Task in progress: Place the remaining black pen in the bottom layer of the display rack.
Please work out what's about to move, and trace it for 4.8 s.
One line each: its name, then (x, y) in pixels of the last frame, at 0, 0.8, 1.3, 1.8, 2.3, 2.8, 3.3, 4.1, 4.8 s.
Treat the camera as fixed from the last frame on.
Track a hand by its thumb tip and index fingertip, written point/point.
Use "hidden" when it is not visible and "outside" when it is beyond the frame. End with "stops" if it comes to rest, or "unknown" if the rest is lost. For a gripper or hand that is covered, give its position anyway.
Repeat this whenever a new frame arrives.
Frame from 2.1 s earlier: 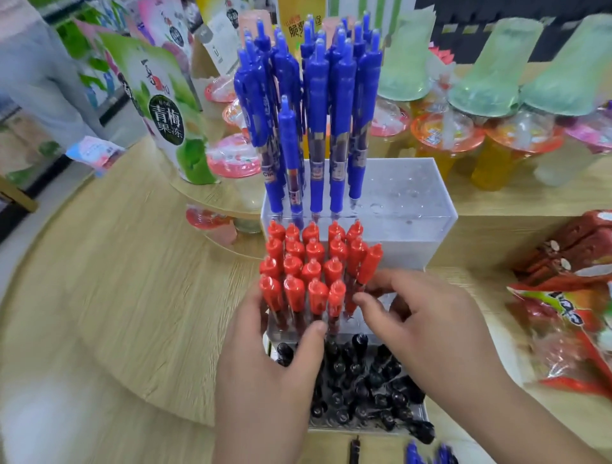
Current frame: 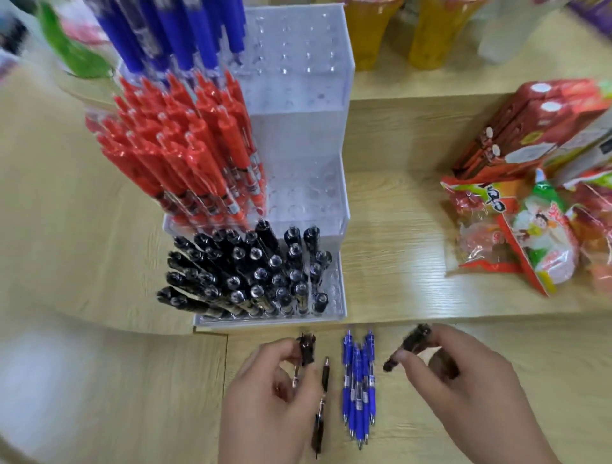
black pen: (407, 346) hidden hidden (337, 238) stops
black pen: (306, 349) hidden hidden hidden (370, 230) (329, 255) (337, 256) stops

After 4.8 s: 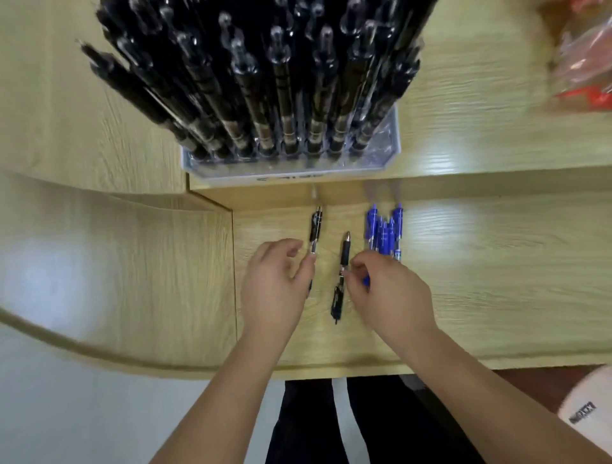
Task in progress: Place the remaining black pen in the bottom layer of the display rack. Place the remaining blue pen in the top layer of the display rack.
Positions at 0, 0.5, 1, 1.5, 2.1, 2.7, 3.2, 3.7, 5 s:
black pen: (313, 246) (313, 234) (317, 199) hidden (374, 24) (432, 53) (456, 68) (398, 111) (331, 143)
black pen: (341, 276) (339, 290) (530, 166) (477, 25) (403, 68) (413, 44) stops
blue pen: (398, 234) (398, 234) (398, 234) (398, 234) (398, 234) (398, 234) (398, 234) (398, 234) (399, 247)
left hand: (309, 253)/(302, 241) (314, 236)/(304, 234) (327, 223)/(332, 203) unknown
right hand: (345, 269)/(351, 266) (369, 296)/(349, 285) (504, 194)/(499, 180) (454, 60)/(462, 36) (395, 88)/(399, 87) (470, 107)/(443, 83) (437, 108)/(444, 90) (397, 131)/(399, 125) (392, 242)/(395, 242)

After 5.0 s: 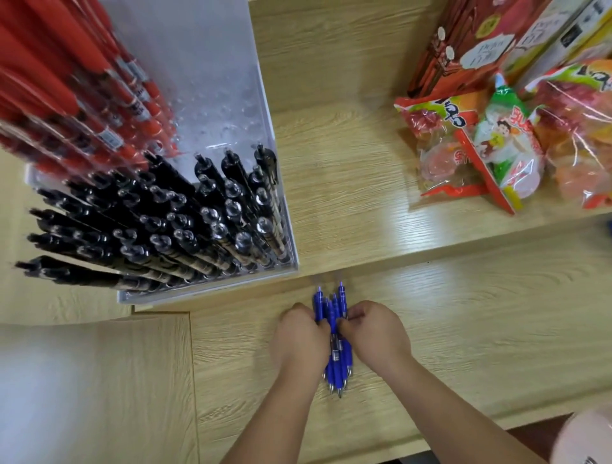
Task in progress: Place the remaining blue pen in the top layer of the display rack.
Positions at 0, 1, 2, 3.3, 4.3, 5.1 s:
blue pen: (344, 325) (537, 45) outside outside outside outside
blue pen: (329, 348) (329, 348) (329, 348) (329, 348) (329, 348) (325, 329)
blue pen: (342, 351) (342, 351) (342, 351) (342, 351) (342, 351) (341, 330)

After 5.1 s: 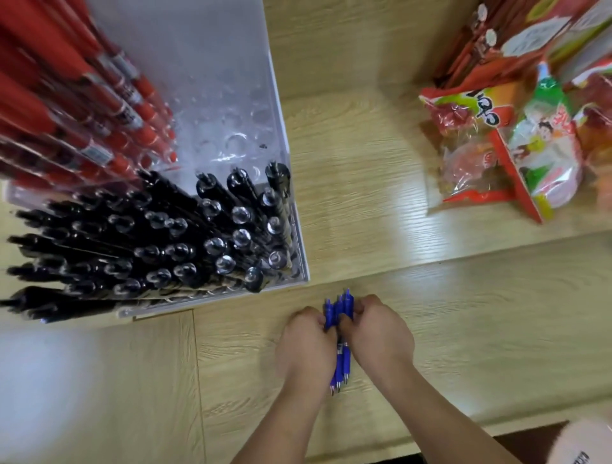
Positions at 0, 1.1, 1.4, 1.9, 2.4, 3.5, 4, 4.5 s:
blue pen: (330, 330) hidden hidden hidden hidden hidden outside outside

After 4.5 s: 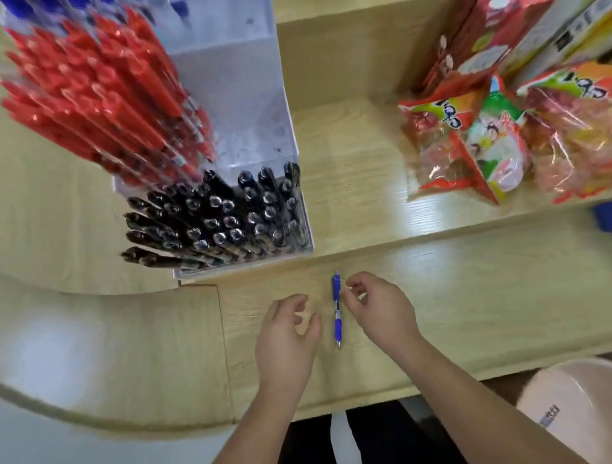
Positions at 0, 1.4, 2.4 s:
blue pen: (337, 309) (322, 21) outside
left hand: (318, 312)/(310, 295) (71, 61)/outside (137, 78)/(107, 23)
right hand: (343, 290)/(345, 286) (333, 60)/outside outside

